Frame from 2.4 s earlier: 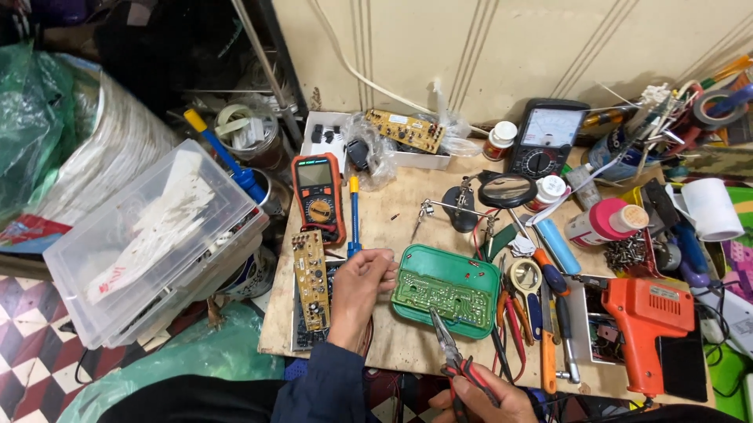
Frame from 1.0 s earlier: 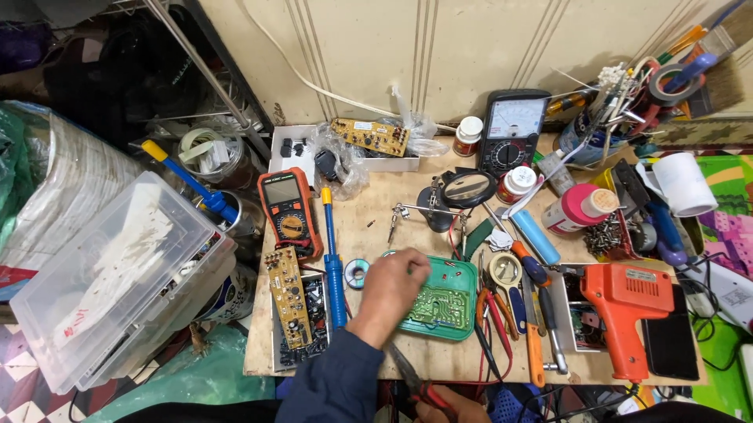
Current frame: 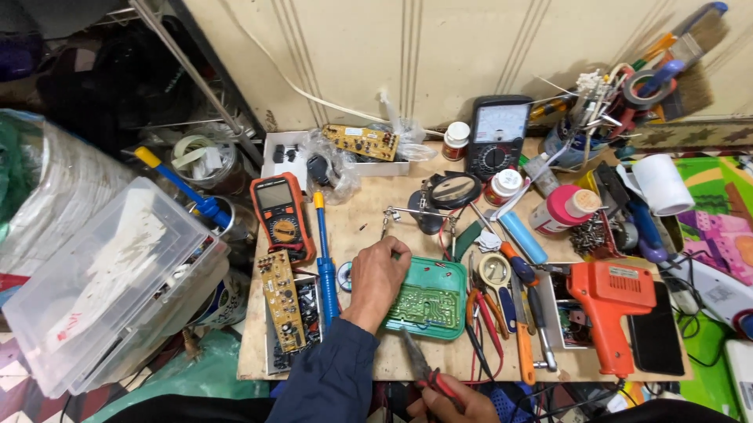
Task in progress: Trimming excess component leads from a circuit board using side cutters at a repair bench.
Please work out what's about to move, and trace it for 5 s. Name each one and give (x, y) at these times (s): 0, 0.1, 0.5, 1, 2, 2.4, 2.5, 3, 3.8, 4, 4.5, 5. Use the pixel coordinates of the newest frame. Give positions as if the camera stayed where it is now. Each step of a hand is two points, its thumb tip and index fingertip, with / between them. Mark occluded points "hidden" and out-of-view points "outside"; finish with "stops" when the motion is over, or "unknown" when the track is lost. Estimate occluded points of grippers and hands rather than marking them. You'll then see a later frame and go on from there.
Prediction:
red-and-black needle-nose pliers: (426, 374) (421, 372) (431, 373) (471, 358) (434, 351) (432, 357) (431, 358) (435, 362) (439, 367) (440, 367) (444, 365) (440, 360)
tiny electronic component with wire leads: hidden hidden hidden hidden (385, 295) (384, 303) (384, 303) (394, 309) (395, 317) (395, 317) (399, 314) (402, 307)
left hand: (399, 257)/(405, 260) (395, 257)/(402, 261) (435, 278)/(429, 279) (406, 262)/(403, 255) (371, 295)/(382, 290) (376, 298)/(381, 291) (377, 299)/(383, 292) (379, 301)/(387, 295) (384, 309)/(390, 301) (384, 310)/(391, 300) (385, 306)/(397, 311) (385, 301)/(400, 306)
right hand: (425, 390)/(415, 384) (422, 387)/(412, 384) (431, 391)/(426, 377) (460, 375)/(448, 364) (436, 371)/(422, 360) (434, 377)/(420, 370) (434, 379)/(421, 368) (438, 382)/(423, 372) (441, 385)/(431, 375) (442, 383)/(431, 392) (446, 384)/(435, 385) (436, 378)/(444, 365)

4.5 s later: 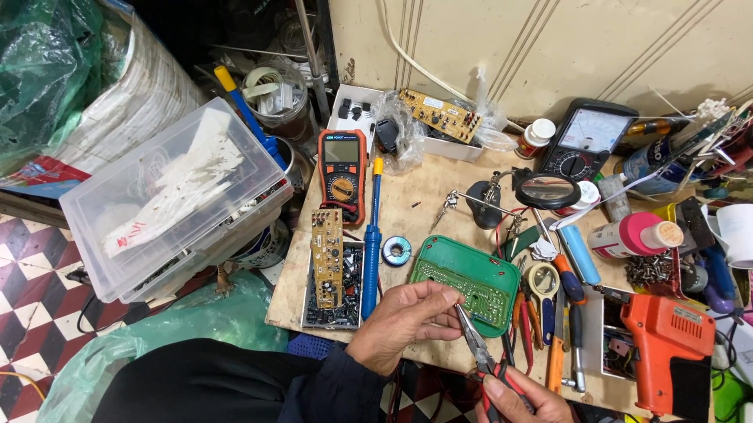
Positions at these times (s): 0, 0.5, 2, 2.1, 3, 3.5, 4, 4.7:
right hand: (487, 381)/(472, 379) (481, 374)/(486, 362) (491, 380)/(478, 366) (490, 382)/(476, 362) unknown

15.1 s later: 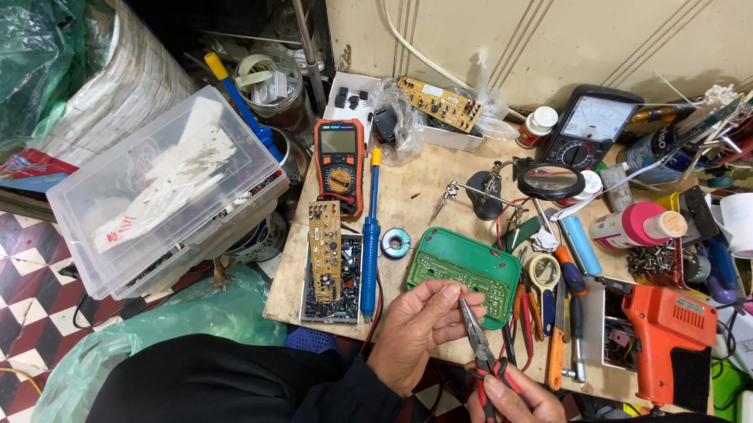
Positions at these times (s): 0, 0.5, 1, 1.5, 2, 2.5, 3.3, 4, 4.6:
red-and-black needle-nose pliers: (485, 357) (485, 358) (484, 360) (485, 359) (484, 360) (485, 360) (459, 344) (439, 331) (439, 331)
left hand: (452, 288)/(462, 292) (453, 289)/(463, 294) (453, 287)/(462, 292) (456, 290)/(464, 293) (456, 291)/(462, 295) (456, 291)/(462, 299) (410, 257)/(419, 255) (442, 269)/(448, 266) (384, 240)/(379, 233)

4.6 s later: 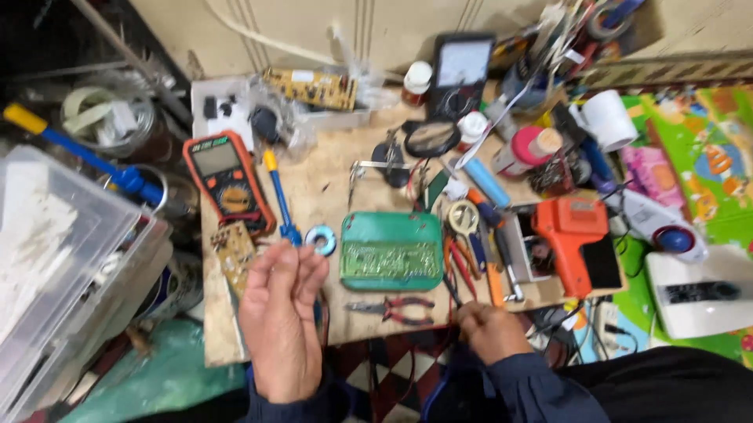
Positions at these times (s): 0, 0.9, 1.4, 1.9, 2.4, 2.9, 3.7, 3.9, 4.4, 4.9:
red and black multimeter probes: (458, 280) (458, 280) (458, 280) (458, 280) (458, 280) (452, 260) (495, 293) (490, 295) (397, 245) (410, 256)
left hand: (288, 251)/(284, 244) (172, 298)/(171, 279) (168, 319)/(169, 287) (221, 307)/(219, 284) (276, 274)/(273, 255) (276, 270)/(274, 251) (366, 267)/(362, 254) (365, 267)/(367, 256) (352, 275)/(355, 261) (387, 283)/(383, 265)
right hand: (465, 320)/(459, 321) (386, 399)/(384, 381) outside/(339, 410) outside/(316, 406) (458, 347)/(458, 346) (445, 274)/(466, 263) (486, 313)/(481, 301) (479, 315)/(466, 301) (392, 257)/(385, 255) (396, 271)/(401, 283)

